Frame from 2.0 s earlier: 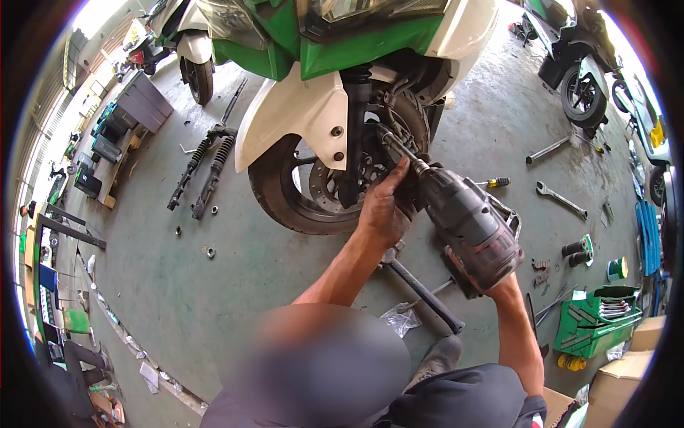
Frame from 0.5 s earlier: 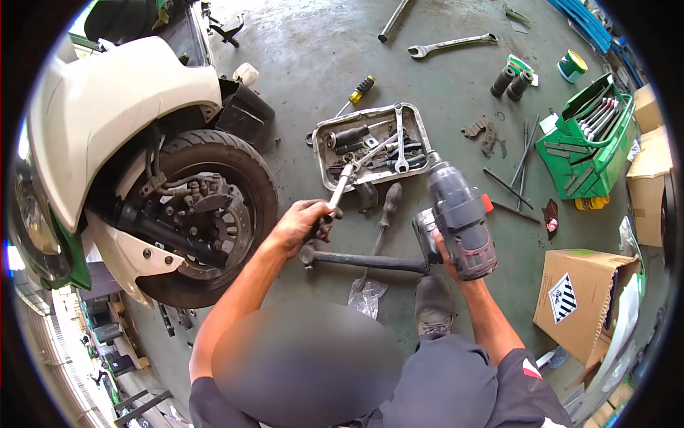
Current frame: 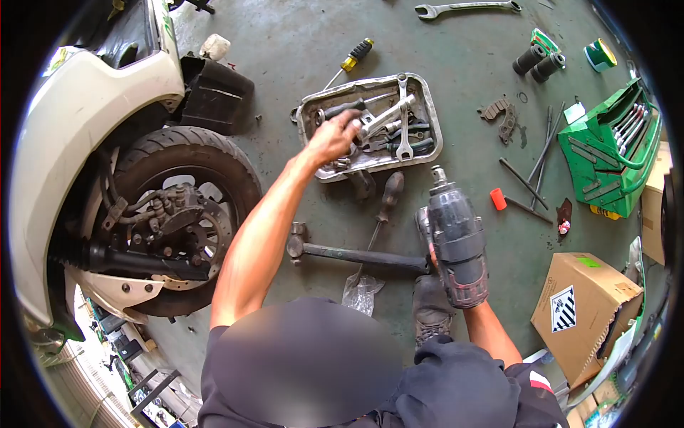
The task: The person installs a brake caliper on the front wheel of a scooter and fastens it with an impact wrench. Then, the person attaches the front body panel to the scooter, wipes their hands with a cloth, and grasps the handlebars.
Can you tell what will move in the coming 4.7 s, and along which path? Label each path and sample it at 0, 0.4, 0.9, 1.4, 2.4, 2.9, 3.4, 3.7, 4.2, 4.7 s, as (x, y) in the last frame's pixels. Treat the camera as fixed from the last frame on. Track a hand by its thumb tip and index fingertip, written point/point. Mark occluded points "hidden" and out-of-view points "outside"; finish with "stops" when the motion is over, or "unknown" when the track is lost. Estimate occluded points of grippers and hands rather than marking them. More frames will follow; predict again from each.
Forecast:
cordless impact wrench: (455, 244) (466, 244) (467, 253) (471, 259) (465, 254) (419, 246) (317, 334) (283, 350) (272, 353) (275, 350)
silver socket extension: (387, 116) (377, 104) stops
black impact socket: hidden hidden (403, 177) (433, 162) (445, 154) (334, 174) (232, 304) (231, 313) (224, 319) (226, 308)
brake hose with metal bracket: (113, 209) (113, 209) (113, 209) (113, 209) (113, 209) (113, 209) (113, 209) (113, 209) (113, 210) (109, 229)
left hand: (358, 123)/(358, 114) (339, 133)/(335, 122) (402, 165)/(411, 170) (432, 155)/(440, 160) (342, 138)/(334, 135) (295, 166)/(311, 167) (203, 312)/(211, 307) (213, 316)/(219, 311) (213, 314)/(219, 308) (215, 305)/(221, 299)
right hand: (433, 248)/(441, 226) (436, 245)/(447, 221) (437, 249)/(442, 237) (434, 255)/(443, 236) (435, 254)/(443, 236) (399, 257)/(396, 233) (309, 329)/(300, 325) (312, 342)/(286, 326) (110, 200)/(123, 196) (109, 216)/(110, 203)

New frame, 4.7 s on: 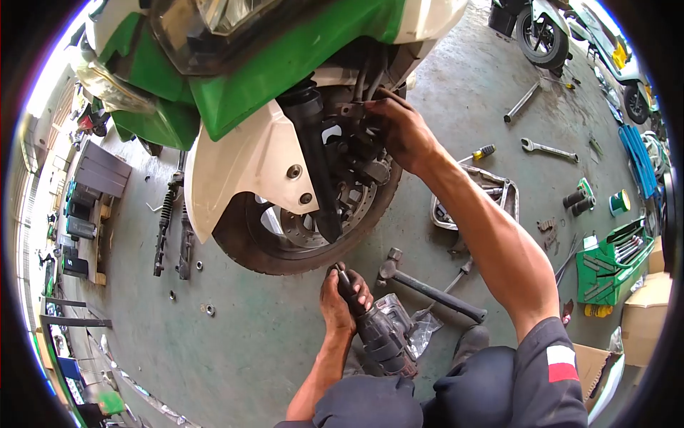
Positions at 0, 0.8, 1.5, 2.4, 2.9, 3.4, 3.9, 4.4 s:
cordless impact wrench: (385, 338) (403, 333) (462, 218) (463, 189) (464, 199) (465, 186) (460, 198) (462, 195)
black impact socket: (344, 279) (360, 275) (364, 150) (353, 139) (357, 134) (353, 131) (342, 132) (345, 130)
left hand: (332, 271)/(344, 267) (344, 263)/(356, 261) (358, 158)/(355, 137) (359, 161)/(343, 136) (358, 162)/(337, 132) (356, 171)/(336, 136) (361, 139)/(349, 117) (364, 144)/(350, 117)
right hand: (368, 103)/(358, 95) (427, 334)/(407, 303) (431, 250)/(431, 234) (445, 232)/(433, 205) (434, 241)/(425, 213) (439, 231)/(426, 207) (435, 235)/(439, 216) (430, 241)/(428, 217)

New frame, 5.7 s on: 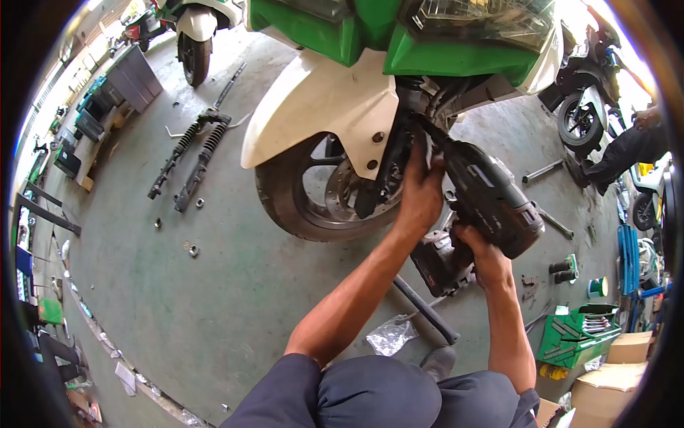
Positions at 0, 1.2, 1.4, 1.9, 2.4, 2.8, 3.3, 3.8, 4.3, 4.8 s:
cordless impact wrench: (492, 199) (519, 318) (522, 316) stops
black impact socket: (427, 125) (542, 269) stops
black-handled hammer: (423, 307) (423, 307) (423, 307) (421, 305) (425, 297) (474, 271) (471, 281) stops
large dark-handled screwdriver: hidden (466, 294) (466, 294) (466, 294) (466, 294) (455, 295) (433, 295) (483, 242) stops
small curved black part: hidden (481, 271) (481, 271) (481, 271) (481, 271) (481, 271) (475, 286) (468, 302) (500, 296) (540, 94)
left hand: (442, 159)/(423, 127) (419, 290)/(409, 278) (472, 270)/(464, 253) (481, 298)/(471, 282) (497, 281)/(494, 257) (432, 317)/(428, 303) (401, 305)/(395, 299) (463, 251)/(456, 247) (493, 306)/(486, 292) (589, 113)/(574, 96)
right hand: (461, 229)/(463, 209) (499, 317)/(503, 313) (498, 325)/(504, 319) (439, 332)/(449, 318) (449, 336)/(460, 326) (478, 304)/(488, 299) (467, 266)/(468, 253) (461, 303)/(468, 300) (495, 293)/(494, 289) (513, 211)/(514, 208)

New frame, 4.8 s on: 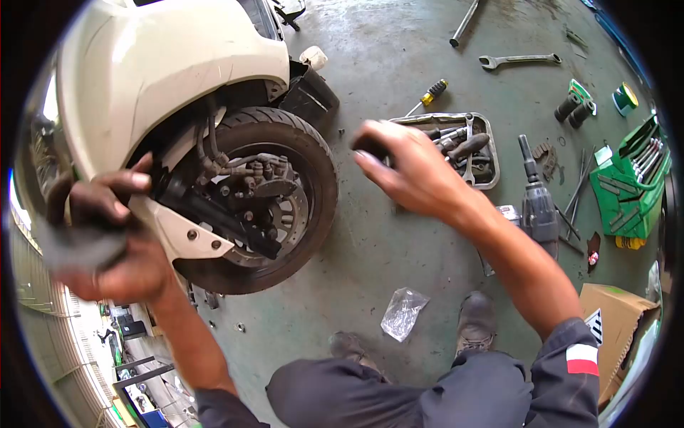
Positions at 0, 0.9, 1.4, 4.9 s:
small curved black part: (85, 246) (27, 223) hidden hidden
right hand: (361, 158)/(368, 146) (329, 63)/(328, 51) (402, 34)/(404, 23) unknown

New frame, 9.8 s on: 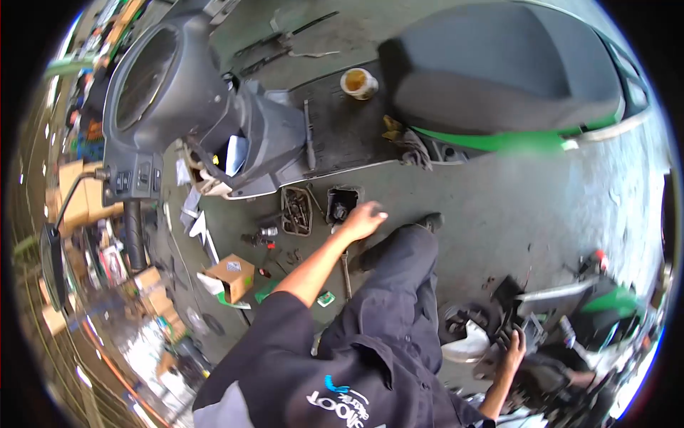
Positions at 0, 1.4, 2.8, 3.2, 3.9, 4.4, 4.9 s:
grey and yellow cloth: (406, 142) (477, 174) (380, 158) (373, 137) stops
white and green scooter: (347, 118) (347, 118) (347, 118) (347, 118) (359, 69) (384, 55) (414, 36)
left hand: (384, 213)/(379, 203) (553, 152)/(505, 59) (384, 139)/(359, 154) (261, 147)/(230, 156) (166, 223)/(144, 229) (189, 216)/(176, 233) (119, 208)/(104, 215)
right hand: (515, 332)/(512, 327) (534, 149)/(520, 149) (558, 147)/(546, 155) (639, 135)/(633, 141) (599, 74)/(596, 85) (603, 78)/(603, 90) (615, 98)/(617, 109)

